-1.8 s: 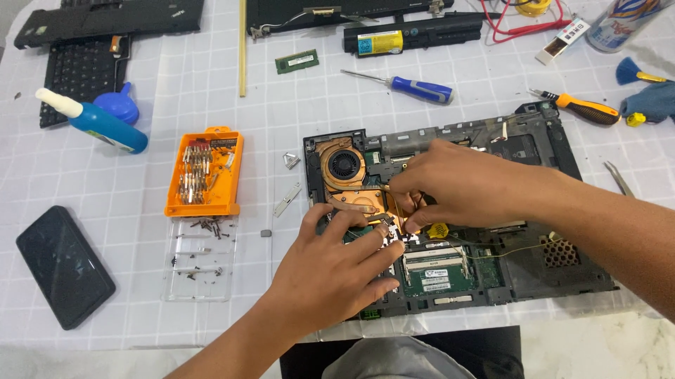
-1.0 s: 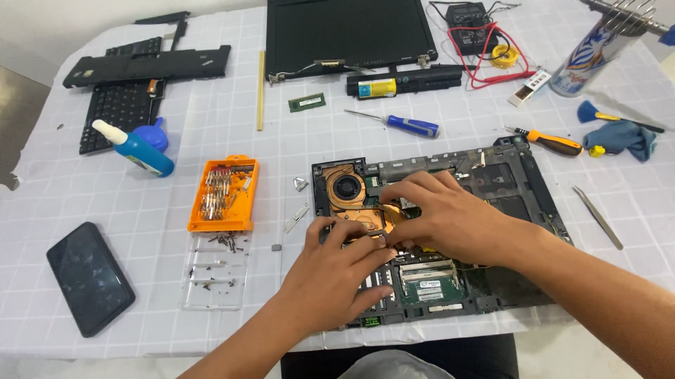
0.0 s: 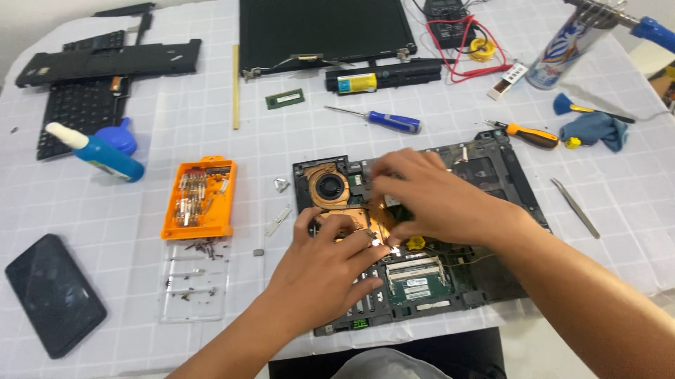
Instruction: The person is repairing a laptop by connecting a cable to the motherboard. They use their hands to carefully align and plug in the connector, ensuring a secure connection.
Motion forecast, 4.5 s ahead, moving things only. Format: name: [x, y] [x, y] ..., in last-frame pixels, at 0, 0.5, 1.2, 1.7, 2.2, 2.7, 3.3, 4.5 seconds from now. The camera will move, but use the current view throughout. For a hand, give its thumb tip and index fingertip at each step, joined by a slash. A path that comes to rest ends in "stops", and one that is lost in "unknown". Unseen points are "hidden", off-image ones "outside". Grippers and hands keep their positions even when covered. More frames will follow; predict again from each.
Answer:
thin black laptop cable: [365, 211] [372, 210] [368, 212] [366, 211] [365, 209] [365, 208] [369, 211] [349, 208]
left hand: [381, 283]/[386, 247] [381, 280]/[383, 247] [379, 282]/[382, 249] [377, 280]/[382, 249] [375, 277]/[376, 259] [377, 278]/[378, 254] [376, 274]/[380, 258] [359, 273]/[349, 238]
right hand: [393, 244]/[382, 214] [399, 249]/[398, 237] [406, 245]/[392, 242] [396, 239]/[393, 232] [391, 235]/[385, 220] [384, 228]/[376, 213] [455, 230]/[448, 219] [380, 244]/[390, 244]

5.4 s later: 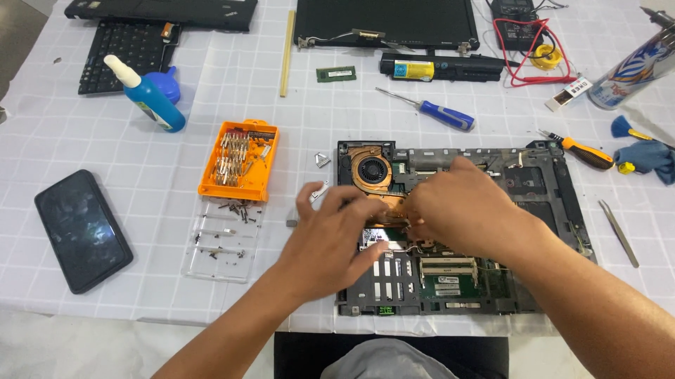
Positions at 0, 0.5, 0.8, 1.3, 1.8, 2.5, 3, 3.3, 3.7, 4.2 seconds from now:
thin black laptop cable: [394, 196] [391, 199] [389, 196] [412, 197] [404, 197] [398, 197] [403, 197] stops
left hand: [383, 246]/[380, 209] [398, 265]/[395, 238] [399, 268]/[393, 238] [405, 269]/[396, 235] [410, 277]/[406, 245] [441, 307]/[414, 247] [441, 333]/[413, 251] [441, 336]/[412, 249] [438, 339]/[412, 240] [442, 325]/[419, 237]
right hand: [416, 241]/[423, 229] [420, 236]/[439, 222] [422, 229]/[429, 224] [429, 242]/[440, 258] [434, 234]/[434, 253] [422, 229]/[429, 247] [437, 220]/[420, 242] [592, 188]/[598, 158] [633, 244]/[635, 238] [664, 157]/[674, 132]

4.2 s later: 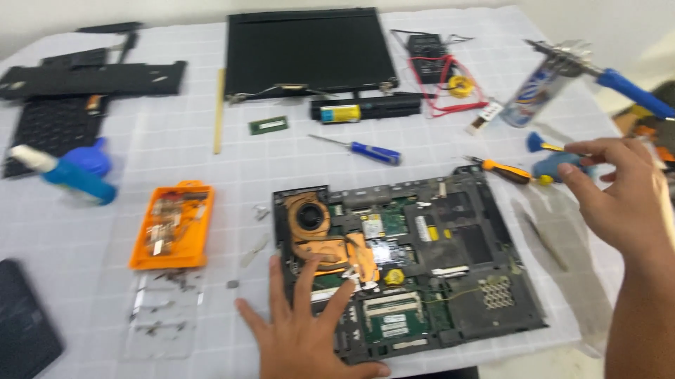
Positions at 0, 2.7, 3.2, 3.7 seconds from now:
blue-handled screwdriver: [363, 149] [93, 336] [122, 337] [194, 275]
right hand: [565, 169]/[568, 147] [146, 333]/[136, 299] [161, 337]/[154, 328] [220, 266]/[228, 244]

